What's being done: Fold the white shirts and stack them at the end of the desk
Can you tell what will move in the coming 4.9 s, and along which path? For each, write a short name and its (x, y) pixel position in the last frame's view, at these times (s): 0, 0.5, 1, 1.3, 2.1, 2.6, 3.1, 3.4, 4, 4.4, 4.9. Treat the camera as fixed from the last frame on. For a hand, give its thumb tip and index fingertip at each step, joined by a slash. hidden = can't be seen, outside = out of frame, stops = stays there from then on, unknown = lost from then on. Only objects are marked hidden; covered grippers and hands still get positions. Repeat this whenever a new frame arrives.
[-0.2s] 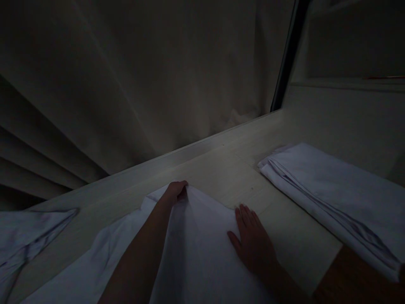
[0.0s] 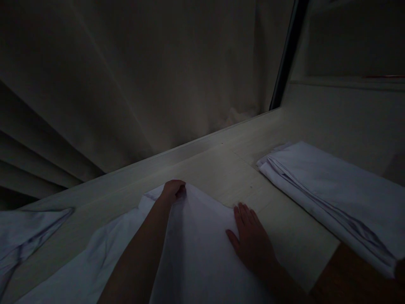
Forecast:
white collared button-up shirt: (177, 262) (177, 262) (178, 258) (180, 252) (176, 258) (177, 258) (177, 258) (176, 258) (176, 255) stops
left hand: (185, 180)/(185, 185) (182, 185)/(184, 182) (181, 182)/(179, 184) (179, 191)/(179, 186) (181, 199)/(182, 188) (182, 195)/(181, 188) (181, 189)/(181, 187) (182, 188)/(180, 186) (178, 190)/(185, 186) (179, 193)/(184, 189) (181, 185)/(181, 185)
right hand: (230, 231)/(234, 209) (229, 231)/(235, 209) (230, 232)/(235, 210) (222, 223)/(226, 209) (194, 191)/(196, 193) (193, 188)/(194, 191) (184, 211)/(185, 208) (185, 213)/(188, 210) (242, 210)/(241, 213) (246, 209)/(247, 215) (247, 209)/(246, 216)

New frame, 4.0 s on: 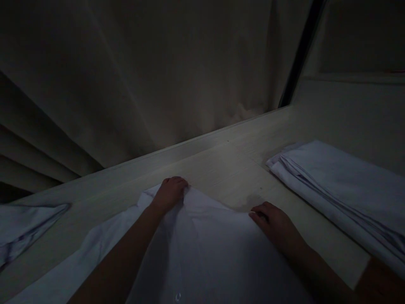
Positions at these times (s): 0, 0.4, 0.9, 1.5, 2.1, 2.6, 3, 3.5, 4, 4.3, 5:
left hand: (182, 188)/(189, 185) (182, 192)/(188, 188) (185, 183)/(184, 184) (185, 178)/(181, 178) (179, 182)/(178, 177) (185, 184)/(182, 180) (188, 191)/(190, 186) (188, 189)/(188, 181) (185, 197)/(186, 187) (185, 196)/(187, 187) (188, 192)/(187, 187)
right hand: (253, 214)/(251, 217) (257, 213)/(257, 219) (258, 213)/(256, 221) (259, 215)/(258, 218) (258, 216)/(258, 218) (258, 217)/(260, 219) (258, 216)/(260, 218) (257, 216)/(258, 217) (215, 236)/(220, 234) (205, 241)/(207, 241) (219, 250)/(221, 249)

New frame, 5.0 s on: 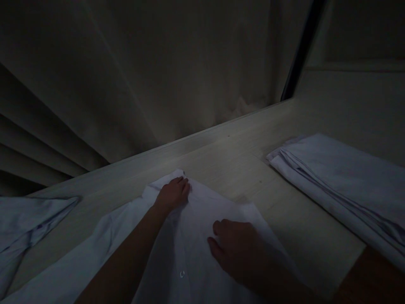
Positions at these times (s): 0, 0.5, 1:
right hand: (217, 238)/(219, 237) (248, 224)/(242, 206) (248, 228)/(252, 203)

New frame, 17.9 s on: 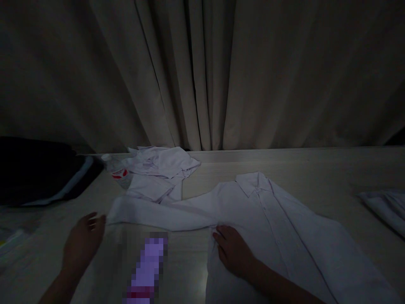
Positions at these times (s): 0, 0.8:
left hand: (113, 216)/(110, 217) (158, 187)/(154, 189)

